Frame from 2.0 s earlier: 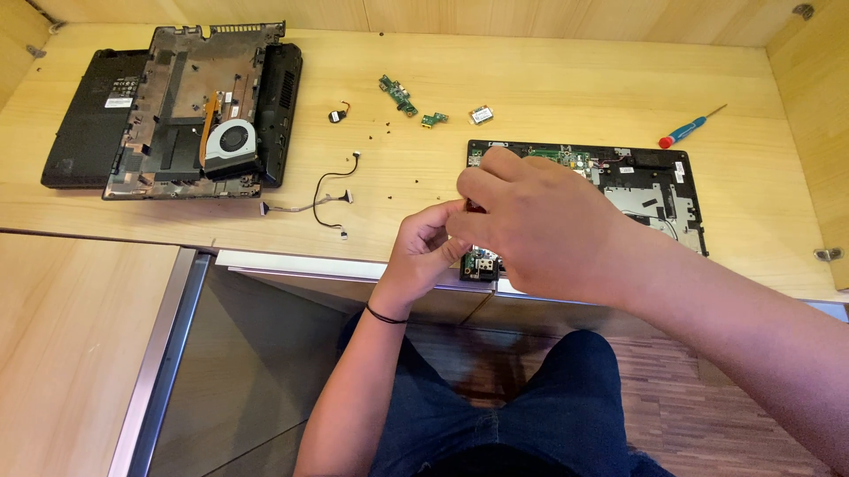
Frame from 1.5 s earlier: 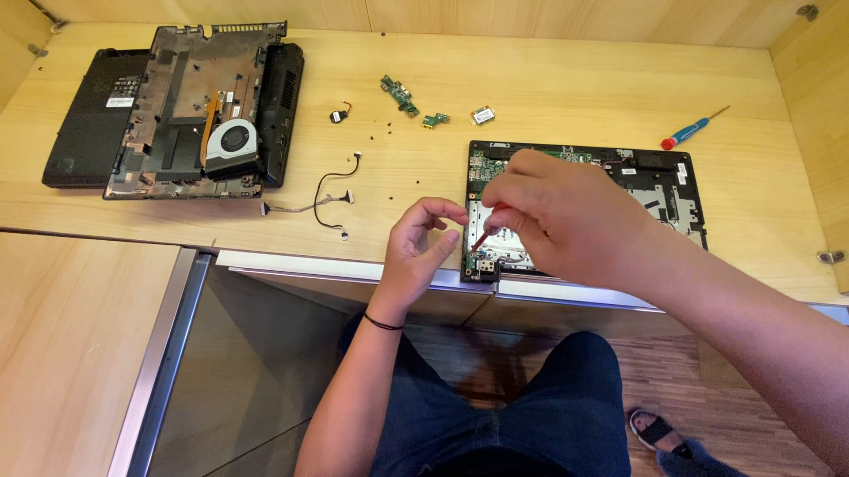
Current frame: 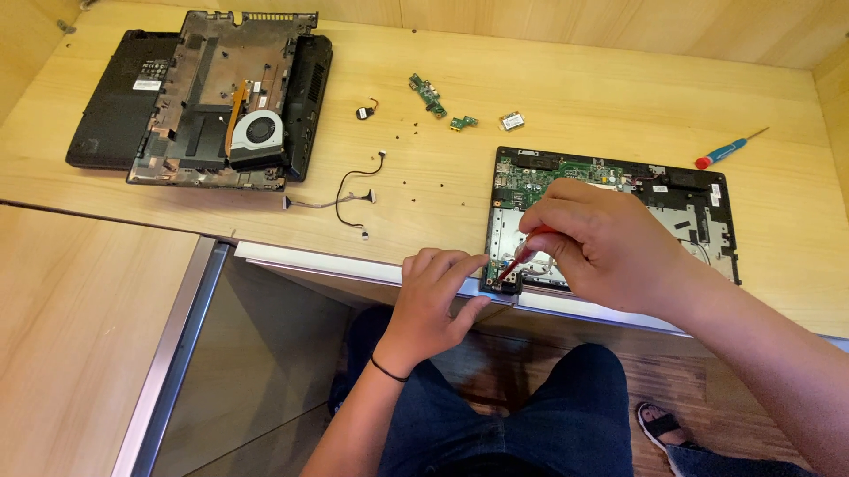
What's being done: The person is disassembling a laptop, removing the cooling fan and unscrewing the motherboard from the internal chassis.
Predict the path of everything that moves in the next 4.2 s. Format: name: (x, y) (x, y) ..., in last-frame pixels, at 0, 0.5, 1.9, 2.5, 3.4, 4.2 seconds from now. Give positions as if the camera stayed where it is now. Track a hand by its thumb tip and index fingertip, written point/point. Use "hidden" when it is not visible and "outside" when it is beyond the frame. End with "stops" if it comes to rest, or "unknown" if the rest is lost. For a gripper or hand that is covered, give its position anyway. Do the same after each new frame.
red-handled screwdriver: (527, 248) (520, 247) (507, 257) hidden hidden (532, 248)
left hand: (488, 299)/(487, 261) (503, 296)/(489, 268) (517, 241)/(514, 243) (521, 259)/(511, 248) (518, 249)/(524, 244) (519, 261)/(510, 225)
right hand: (537, 236)/(524, 243) (530, 232)/(520, 238) (548, 247)/(505, 229) (506, 246)/(532, 230) (508, 245)/(523, 227) (559, 258)/(541, 241)

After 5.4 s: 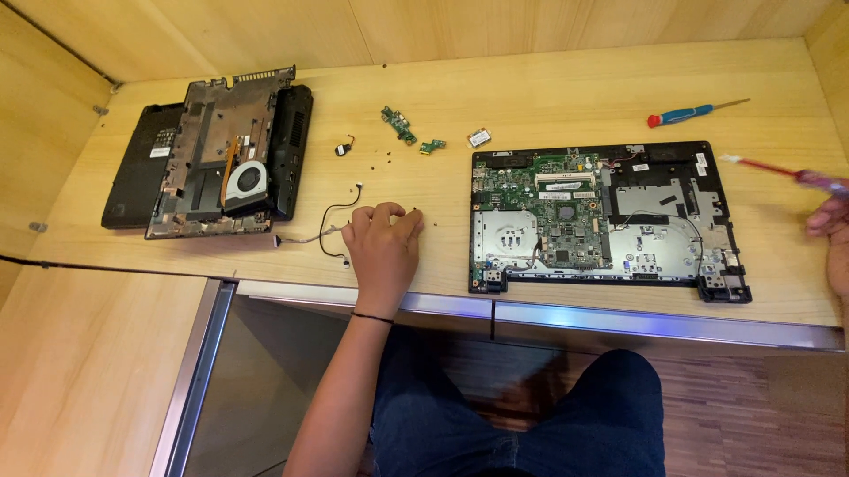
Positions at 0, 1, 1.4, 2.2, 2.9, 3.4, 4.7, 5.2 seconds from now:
red-handled screwdriver: hidden (788, 181) (795, 184) (808, 180) (813, 180) (841, 198) (709, 219) (697, 217)
small green circuit board: (478, 277) (481, 272) (456, 226) (409, 137) (419, 135) (426, 134) stops
left hand: (415, 224)/(419, 220) (486, 290)/(481, 271) (487, 290)/(493, 285) (391, 144)/(406, 136) (400, 151)/(410, 147) (480, 224)/(492, 207) (478, 225)/(497, 213) (478, 225)/(496, 213)

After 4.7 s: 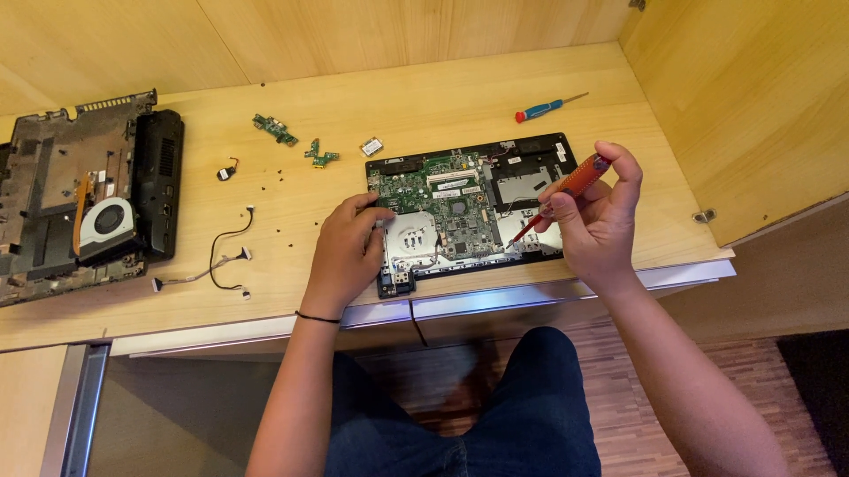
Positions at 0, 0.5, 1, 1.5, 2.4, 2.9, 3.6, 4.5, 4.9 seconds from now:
red-handled screwdriver: (562, 195) (554, 194) (610, 186) (603, 195) stops
gray display cable: (435, 250) (435, 250) (435, 250) hidden hidden hidden (430, 248) (425, 259) (419, 271)
left hand: (376, 232)/(392, 218) (377, 233)/(391, 218) (415, 250)/(417, 252) (433, 247)/(430, 248) (428, 247)/(427, 249) (424, 243)/(423, 245) (412, 245)/(418, 229) (411, 275)/(421, 265) (391, 273)/(391, 269)
right hand: (559, 195)/(602, 148) (551, 195)/(588, 148) (618, 163)/(660, 137) (612, 175)/(645, 148) (609, 176)/(641, 151) stops

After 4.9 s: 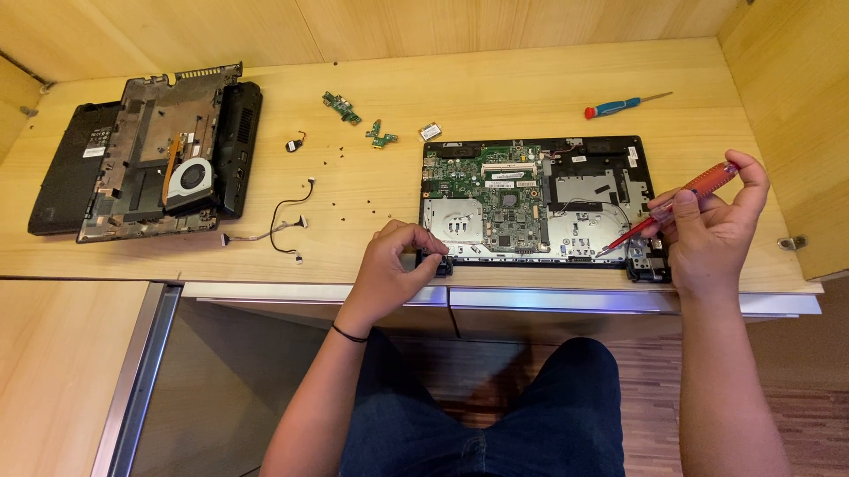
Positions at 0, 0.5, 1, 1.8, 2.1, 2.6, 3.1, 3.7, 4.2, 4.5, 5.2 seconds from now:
white ribbon cable: hidden hidden hidden hidden hidden hidden hidden hidden (453, 239) (463, 238) (454, 219)
gray display cable: (464, 257) (474, 240) (453, 222) (462, 245) (451, 239) hidden hidden hidden hidden hidden hidden
left hand: (436, 255)/(436, 252) (450, 251)/(451, 234) (436, 247)/(439, 232) (438, 246)/(436, 244) (433, 247)/(444, 240) (436, 245)/(424, 247) (433, 240)/(433, 250) (432, 237)/(434, 246) (441, 231)/(444, 243) (454, 230)/(453, 238) (456, 231)/(461, 230)

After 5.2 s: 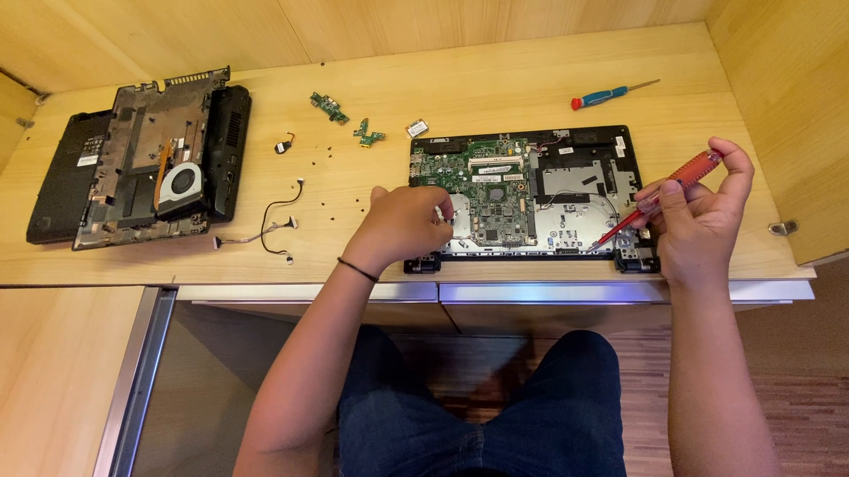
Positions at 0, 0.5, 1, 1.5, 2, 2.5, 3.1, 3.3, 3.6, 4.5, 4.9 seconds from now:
white ribbon cable: (439, 215) (462, 233) (465, 236) (468, 240) (413, 209) (355, 175) (278, 180) (266, 181) (245, 185) (263, 155) (265, 164)
left hand: (441, 227)/(447, 225) (444, 229)/(468, 238) (467, 232)/(459, 242) (458, 227)/(467, 245) (455, 225)/(456, 242) (351, 177)/(355, 180) (270, 185)/(282, 182) (260, 186)/(267, 182) (245, 194)/(245, 191) (261, 154)/(264, 154) (345, 181)/(351, 174)
right hand: (667, 177)/(707, 150) (667, 177)/(707, 150) (669, 176)/(710, 150) (668, 176)/(710, 150) (670, 177)/(710, 150) (666, 179)/(707, 151) (668, 174)/(705, 148) (671, 175)/(704, 147) (678, 174)/(657, 189) (671, 172)/(707, 144) (670, 175)/(720, 140)

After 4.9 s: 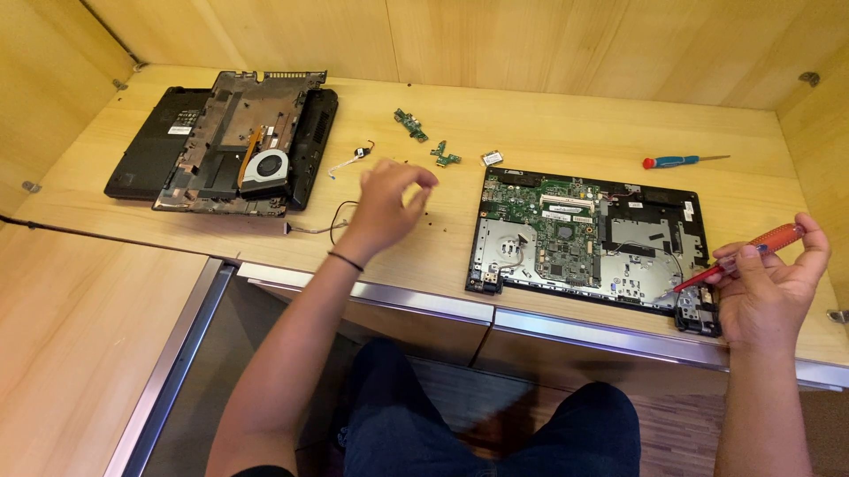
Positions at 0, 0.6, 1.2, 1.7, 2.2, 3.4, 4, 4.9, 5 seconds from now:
red-handled screwdriver: (738, 258) (738, 258) (644, 241) (601, 225) (597, 224) (546, 250) (571, 226) hidden hidden
gray display cable: (516, 258) (527, 247) (494, 237) (486, 234) (484, 234) hidden hidden hidden hidden
left hand: (428, 194)/(434, 189) (518, 280)/(532, 260) (503, 267)/(515, 252) (502, 266)/(513, 251) (502, 267)/(510, 252) (503, 270)/(511, 254) (579, 254)/(574, 239) (562, 243)/(568, 237) (565, 247)/(567, 233)
right hand: (741, 245)/(796, 221) (742, 247)/(810, 224) (633, 241)/(699, 200) (591, 226)/(636, 183) (587, 224)/(631, 178) (549, 227)/(559, 234) (555, 235)/(574, 214) (583, 239)/(561, 226) (573, 242)/(560, 225)

